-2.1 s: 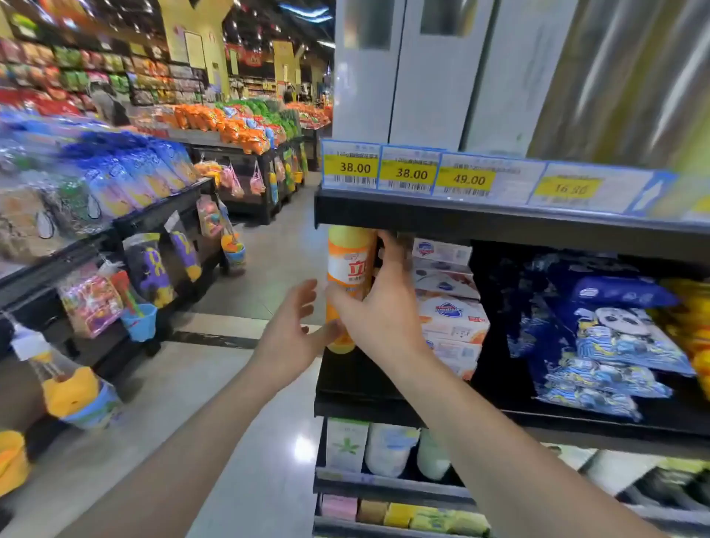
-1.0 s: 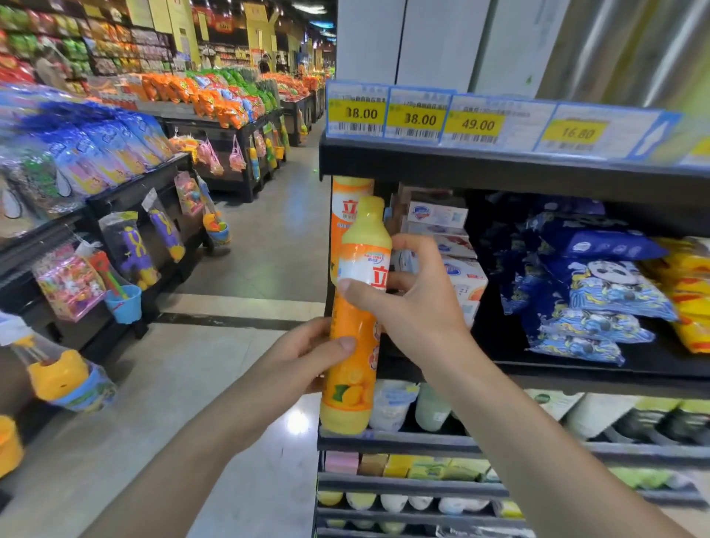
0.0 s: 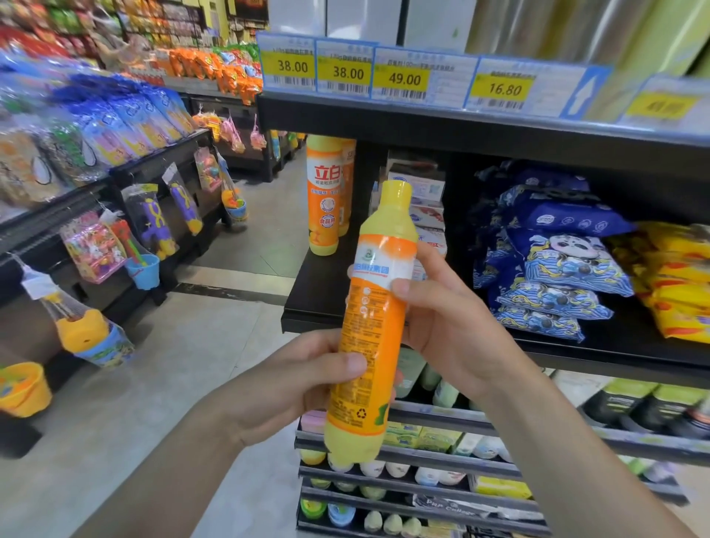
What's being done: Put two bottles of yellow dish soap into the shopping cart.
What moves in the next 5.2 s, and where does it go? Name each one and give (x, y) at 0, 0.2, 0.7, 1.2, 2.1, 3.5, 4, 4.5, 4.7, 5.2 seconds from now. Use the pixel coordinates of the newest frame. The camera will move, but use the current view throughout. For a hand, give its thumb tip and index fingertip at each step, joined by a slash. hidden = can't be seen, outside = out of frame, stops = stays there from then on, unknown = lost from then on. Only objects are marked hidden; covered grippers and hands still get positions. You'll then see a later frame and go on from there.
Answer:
yellow dish soap bottle with orange label: (374, 322) (377, 317) (375, 294) (386, 295) (401, 307) (488, 243) (483, 236) stops
yellow dish soap bottle with orange label: (325, 186) (325, 186) (325, 186) (325, 186) (325, 186) (325, 186) (325, 186) (324, 187) (325, 188) (326, 218)
left hand: (373, 365)/(387, 352) (383, 365)/(392, 348) (400, 344)/(377, 318) (423, 345)/(374, 317) (402, 366)/(404, 326) (328, 320)/(317, 286) (323, 319)/(316, 284) (307, 323)/(303, 283) (307, 324)/(302, 283) (307, 314)/(287, 271)
right hand: (388, 292)/(381, 247) (393, 284)/(385, 245) (354, 269)/(423, 208) (358, 271)/(392, 238) (419, 303)/(389, 264) (466, 234)/(502, 211) (469, 229)/(521, 201) (297, 191)/(343, 149) (302, 181)/(344, 148) (301, 200)/(339, 153)

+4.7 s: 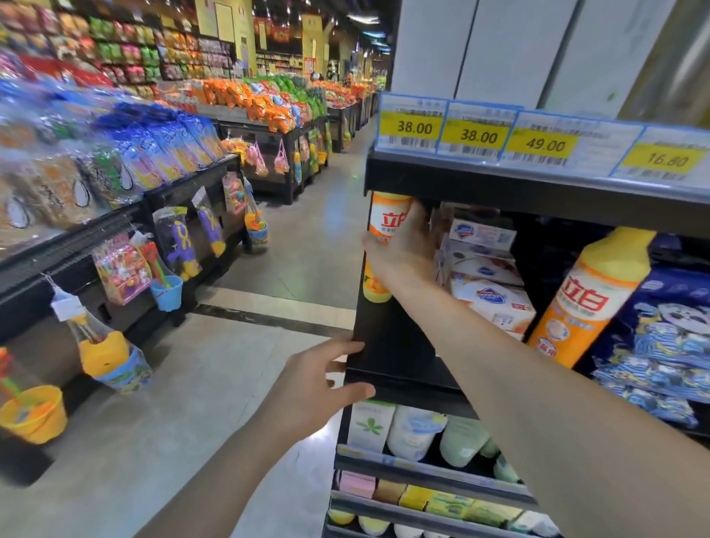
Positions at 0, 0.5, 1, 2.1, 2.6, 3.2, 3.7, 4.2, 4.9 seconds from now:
yellow dish soap bottle with orange label: (386, 233) (389, 268) (414, 344) (496, 404) (529, 407) (520, 413) (523, 415) (560, 415) (541, 398)
left hand: (374, 389)/(365, 339) (378, 381)/(350, 326) (457, 439)/(411, 357) (518, 492)/(490, 430) (553, 506)/(482, 406) (520, 482)/(506, 435) (531, 488)/(519, 437) (595, 513)/(541, 416) (576, 472)/(505, 390)
right hand: (370, 230)/(414, 196) (373, 252)/(415, 203) (372, 347)/(443, 271) (476, 385)/(530, 300) (487, 393)/(548, 319) (505, 406)/(504, 352) (549, 396)/(517, 343) (554, 421)/(605, 307) (518, 392)/(585, 329)

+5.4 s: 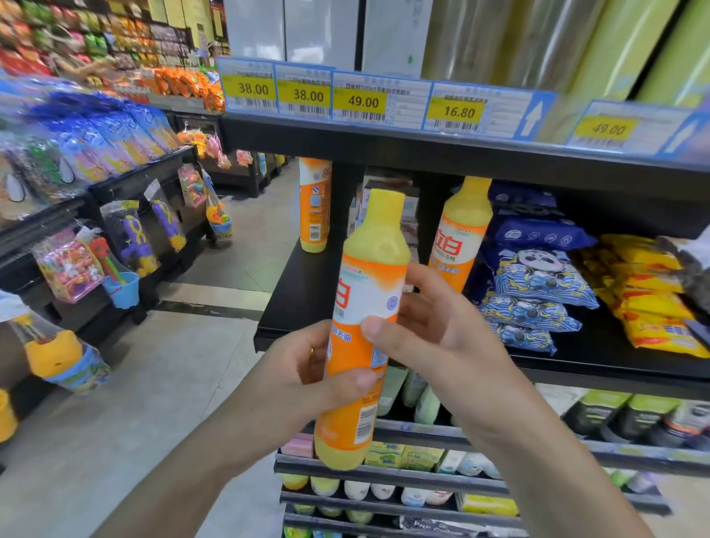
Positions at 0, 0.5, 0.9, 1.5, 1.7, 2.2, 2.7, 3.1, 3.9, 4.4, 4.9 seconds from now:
yellow dish soap bottle with orange label: (456, 247) (456, 247) (455, 255) (469, 316) (544, 448) outside hidden hidden outside outside outside
yellow dish soap bottle with orange label: (364, 331) (362, 332) (356, 322) (345, 325) (420, 372) outside hidden outside outside outside outside
left hand: (382, 376)/(382, 338) (385, 382)/(363, 327) (390, 360)/(355, 318) (356, 373)/(366, 326) (428, 426)/(441, 379) outside unknown
right hand: (365, 327)/(373, 272) (448, 246)/(507, 209) (430, 238)/(470, 227) (474, 281)/(496, 277) (542, 405)/(567, 387) outside unknown

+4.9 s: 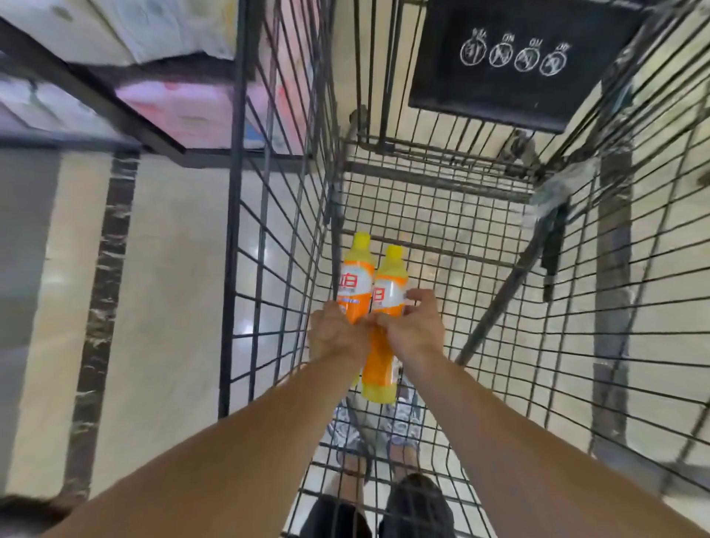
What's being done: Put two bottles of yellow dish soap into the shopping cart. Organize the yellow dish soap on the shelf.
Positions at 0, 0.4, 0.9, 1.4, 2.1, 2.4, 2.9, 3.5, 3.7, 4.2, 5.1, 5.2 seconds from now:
yellow dish soap bottle with orange label: (386, 325) (395, 331) (459, 397) (459, 397) hidden hidden hidden hidden hidden hidden hidden hidden
yellow dish soap bottle with orange label: (354, 307) (360, 309) (413, 379) (413, 379) hidden hidden hidden hidden hidden hidden hidden hidden
left hand: (365, 309)/(340, 307) (362, 327)/(359, 312) unknown
right hand: (369, 313)/(404, 298) (407, 313)/(420, 310) unknown

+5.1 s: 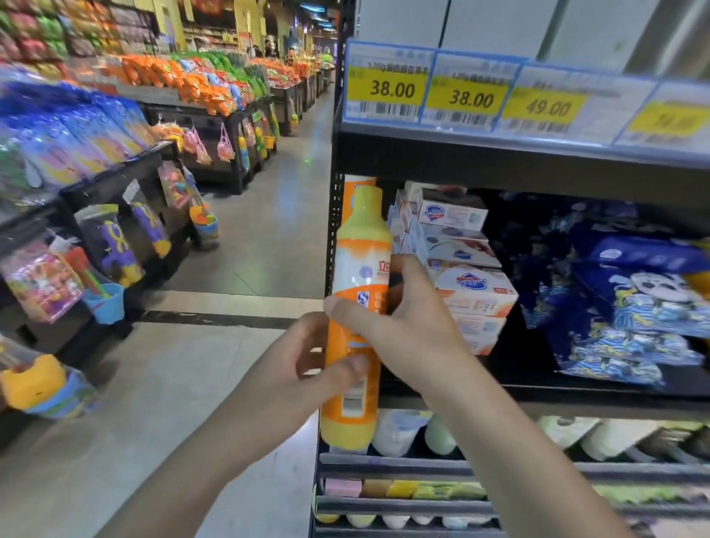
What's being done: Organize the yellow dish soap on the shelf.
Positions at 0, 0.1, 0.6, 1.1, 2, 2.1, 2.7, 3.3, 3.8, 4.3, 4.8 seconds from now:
yellow dish soap bottle with orange label: (357, 318) (367, 334) (391, 369) (390, 375) (397, 353) (395, 351) (400, 345) (388, 351) (396, 361) (399, 358) (402, 349)
left hand: (369, 358)/(357, 318) (383, 370)/(370, 326) (390, 395)/(402, 365) (387, 400)/(385, 380) (413, 383)/(391, 343) (427, 380)/(389, 341) (423, 383)/(388, 342) (387, 378)/(369, 355) (402, 405)/(407, 378) (399, 396)/(404, 371) (428, 405)/(392, 344)
right hand: (324, 298)/(363, 267) (331, 314)/(373, 278) (367, 351)/(406, 301) (402, 364)/(382, 329) (382, 348)/(423, 274) (374, 343)/(416, 276) (368, 337)/(395, 310) (402, 337)/(381, 320) (419, 335)/(380, 322) (423, 316)/(384, 309) (366, 341)/(418, 278)

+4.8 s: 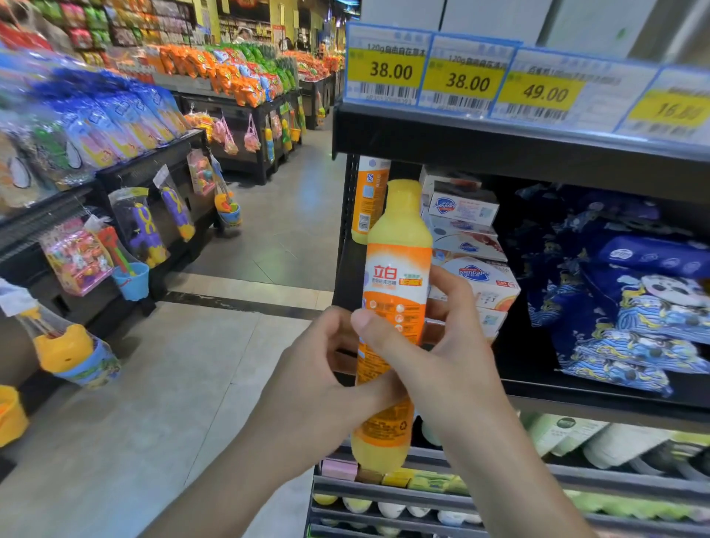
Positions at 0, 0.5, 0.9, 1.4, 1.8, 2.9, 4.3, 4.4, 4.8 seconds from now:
yellow dish soap bottle with orange label: (393, 326) (400, 338) (420, 347) (455, 352) (562, 338) (561, 276) (556, 267) stops
yellow dish soap bottle with orange label: (371, 192) (371, 192) (371, 192) (371, 192) (371, 192) (371, 192) (361, 191) (360, 191) (347, 256)
left hand: (411, 378)/(386, 324) (413, 387)/(402, 352) (403, 396)/(412, 364) (455, 410)/(455, 366) (437, 356)/(424, 295) (384, 369)/(377, 311) (335, 336)/(333, 296) (336, 335)/(334, 296) (318, 331)/(308, 297)
right hand: (357, 314)/(413, 260) (400, 309)/(405, 285) (430, 307)/(419, 291) (449, 355)/(453, 305) (542, 310)/(568, 286) (553, 277)/(615, 241) unknown

